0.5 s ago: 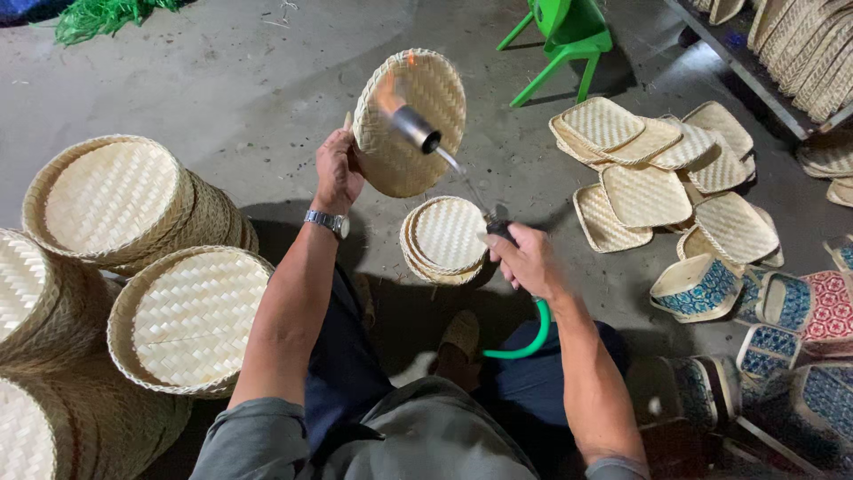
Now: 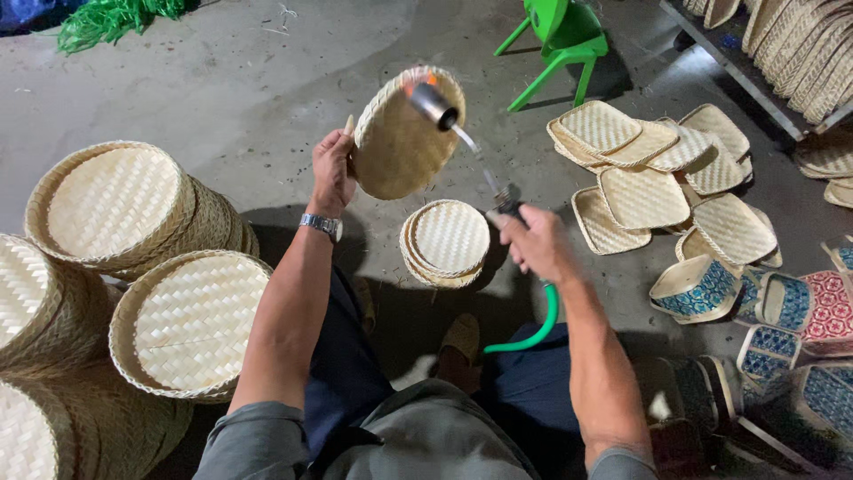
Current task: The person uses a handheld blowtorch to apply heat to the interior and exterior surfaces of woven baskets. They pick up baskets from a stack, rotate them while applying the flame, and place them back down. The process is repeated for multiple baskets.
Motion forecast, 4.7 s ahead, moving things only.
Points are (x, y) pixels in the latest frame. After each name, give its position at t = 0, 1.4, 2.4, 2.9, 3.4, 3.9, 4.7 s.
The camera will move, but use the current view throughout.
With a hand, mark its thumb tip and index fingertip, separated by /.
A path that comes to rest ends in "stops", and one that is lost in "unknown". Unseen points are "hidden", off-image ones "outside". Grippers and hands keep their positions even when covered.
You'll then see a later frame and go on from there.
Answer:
round woven bamboo basket: (407, 133) (369, 97) (360, 89) (367, 90) (393, 113) (403, 142) (402, 147)
blowtorch with green hose: (482, 165) (447, 217) (501, 202) (499, 198) (522, 196) (526, 180) (515, 208)
left hand: (348, 132)/(354, 136) (310, 123)/(321, 109) (292, 124)/(304, 107) (296, 125)/(309, 110) (314, 123)/(327, 115) (334, 127)/(342, 134) (341, 131)/(346, 140)
right hand: (500, 221)/(501, 234) (480, 262)/(488, 275) (509, 257)/(516, 276) (518, 247)/(525, 267) (534, 240)/(540, 262) (534, 232)/(538, 252) (521, 247)/(529, 267)

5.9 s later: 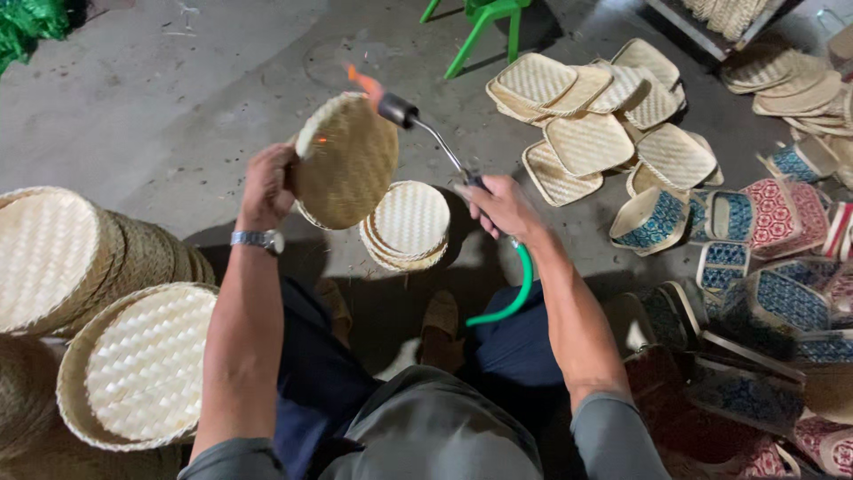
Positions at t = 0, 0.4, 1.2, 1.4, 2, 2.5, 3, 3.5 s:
round woven bamboo basket: (345, 160) (325, 144) (308, 140) (246, 95) outside outside (0, 258) outside
blowtorch with green hose: (449, 153) (416, 178) (439, 162) (474, 166) (441, 168) (446, 163) (454, 165) (454, 154)
left hand: (290, 143)/(295, 146) (273, 137)/(281, 138) (283, 143)/(285, 136) (249, 145)/(247, 153) (96, 296)/(89, 279) (70, 287)/(78, 272) (94, 274)/(100, 262) (119, 235)/(83, 209)
right hand: (463, 193)/(475, 213) (446, 226)/(460, 242) (462, 221)/(469, 236) (484, 211)/(483, 223) (455, 211)/(464, 226) (463, 209)/(472, 225) (468, 210)/(476, 224) (466, 201)/(472, 211)

